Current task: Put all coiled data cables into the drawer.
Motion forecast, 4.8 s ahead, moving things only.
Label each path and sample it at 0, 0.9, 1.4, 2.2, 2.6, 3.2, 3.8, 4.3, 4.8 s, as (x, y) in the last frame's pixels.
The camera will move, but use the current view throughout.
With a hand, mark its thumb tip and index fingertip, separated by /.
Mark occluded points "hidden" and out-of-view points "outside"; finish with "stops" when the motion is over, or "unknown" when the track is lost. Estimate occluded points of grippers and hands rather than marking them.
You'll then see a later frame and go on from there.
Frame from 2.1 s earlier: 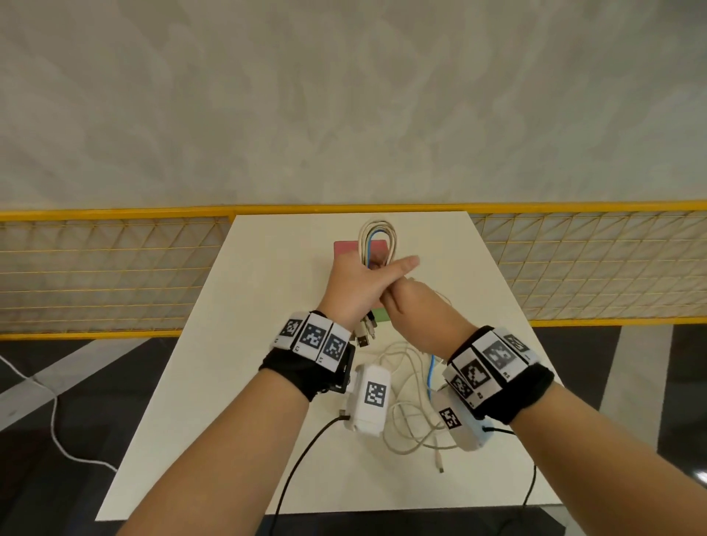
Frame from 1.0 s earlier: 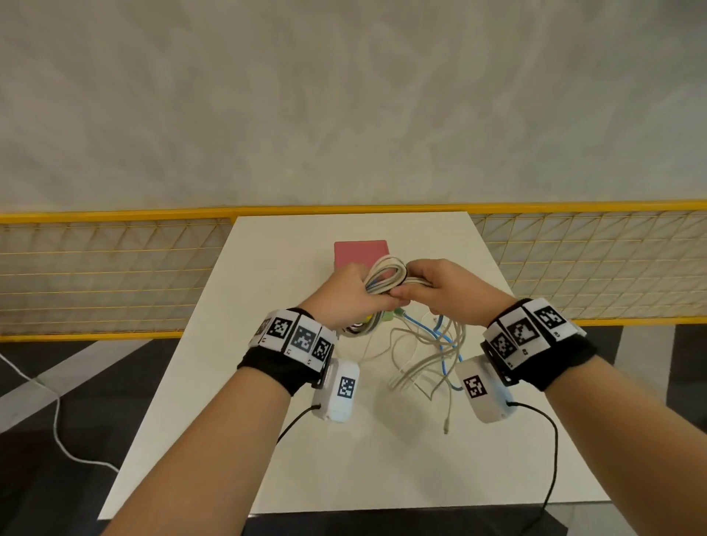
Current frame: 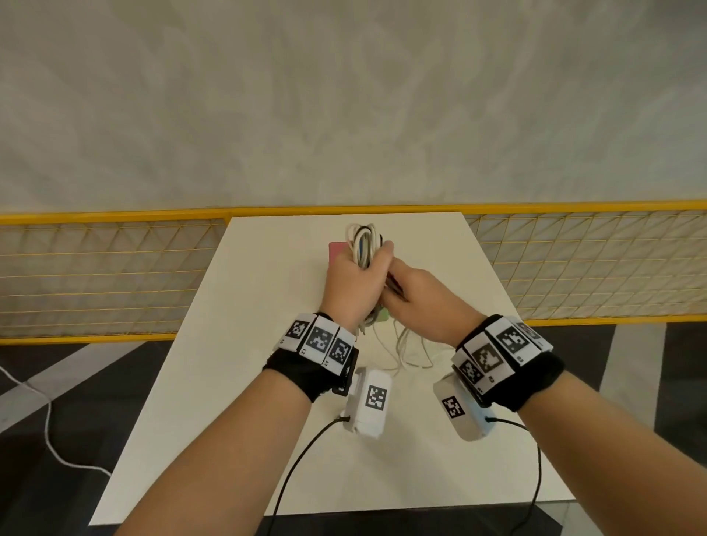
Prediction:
bundle of white, blue and black data cables: (368, 265) (328, 279) (341, 281) (341, 272) (317, 254) (350, 321) (341, 311) (355, 291) (331, 281)
left hand: (389, 242)/(381, 265) (354, 258)/(332, 269) (357, 262)/(352, 275) (357, 248)/(355, 264) (341, 221)/(331, 246) (388, 334)/(370, 317) (369, 305)/(357, 308) (391, 293)/(369, 272) (354, 277)/(350, 269)
right hand: (378, 286)/(375, 282) (380, 272)/(378, 270) (380, 274)/(380, 280) (360, 291)/(350, 271) (361, 326)/(354, 327) (369, 322)/(363, 290) (378, 304)/(381, 295) (380, 260)/(343, 271) (358, 327)/(349, 274)

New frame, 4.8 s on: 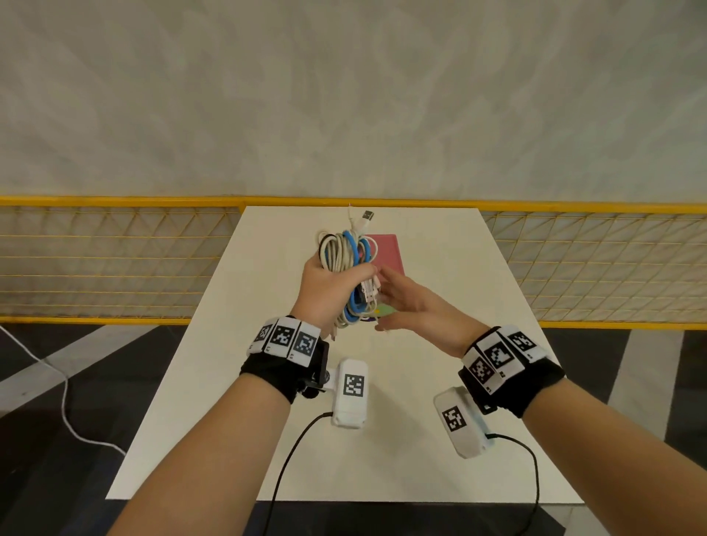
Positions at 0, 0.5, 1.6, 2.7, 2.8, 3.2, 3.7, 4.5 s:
bundle of white, blue and black data cables: (348, 273) (339, 291) (347, 281) (353, 304) (353, 304) (383, 320) stops
green plastic drawer with yellow handle: (382, 311) (382, 311) (382, 311) (374, 329) (373, 330) (376, 336) stops
left hand: (372, 270)/(368, 261) (363, 285)/(359, 286) (369, 291)/(355, 275) (352, 326)/(359, 274) (353, 327)/(359, 274) (370, 329)/(370, 316) (385, 333)/(371, 317) (377, 321)/(360, 310)
right hand: (374, 320)/(366, 267) (400, 305)/(382, 298) (395, 302)/(402, 280) (391, 330)/(403, 327) (394, 323)/(403, 313) (400, 336)/(404, 313) (397, 338)/(385, 305) (393, 342)/(388, 305)

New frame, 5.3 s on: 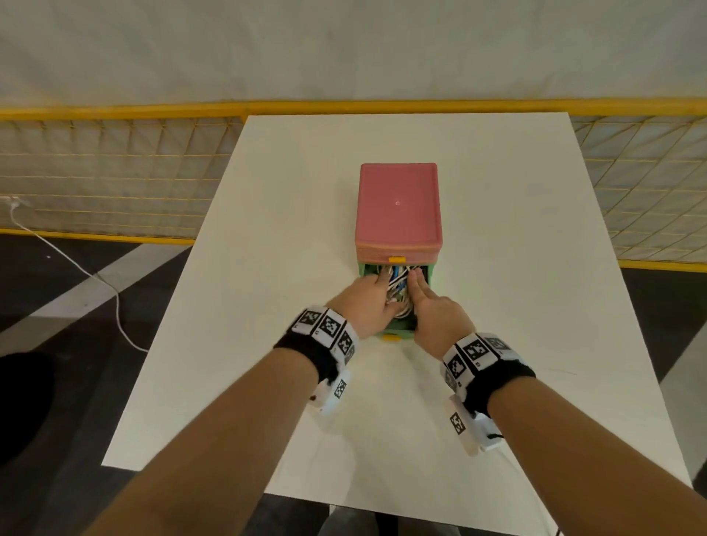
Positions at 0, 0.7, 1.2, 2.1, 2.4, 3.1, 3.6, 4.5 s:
bundle of white, blue and black data cables: (399, 292) (403, 289) (396, 289) (393, 289) (391, 289) (390, 280) (387, 274) (394, 273)
green plastic drawer with yellow handle: (394, 311) (394, 311) (394, 311) (394, 311) (390, 304) (394, 294) (394, 284) (395, 285)
left hand: (401, 301)/(385, 269) (395, 294)/(391, 269) (376, 300)/(381, 299) (377, 302)/(380, 297) (358, 271)/(364, 244) (375, 272)/(358, 269) (382, 273)/(360, 266) (370, 234)/(341, 200)
right hand: (421, 319)/(413, 268) (410, 304)/(412, 275) (408, 312)/(405, 302) (392, 340)/(395, 297) (399, 325)/(393, 286) (399, 310)/(394, 288) (404, 290)/(391, 277) (400, 277)/(424, 272)

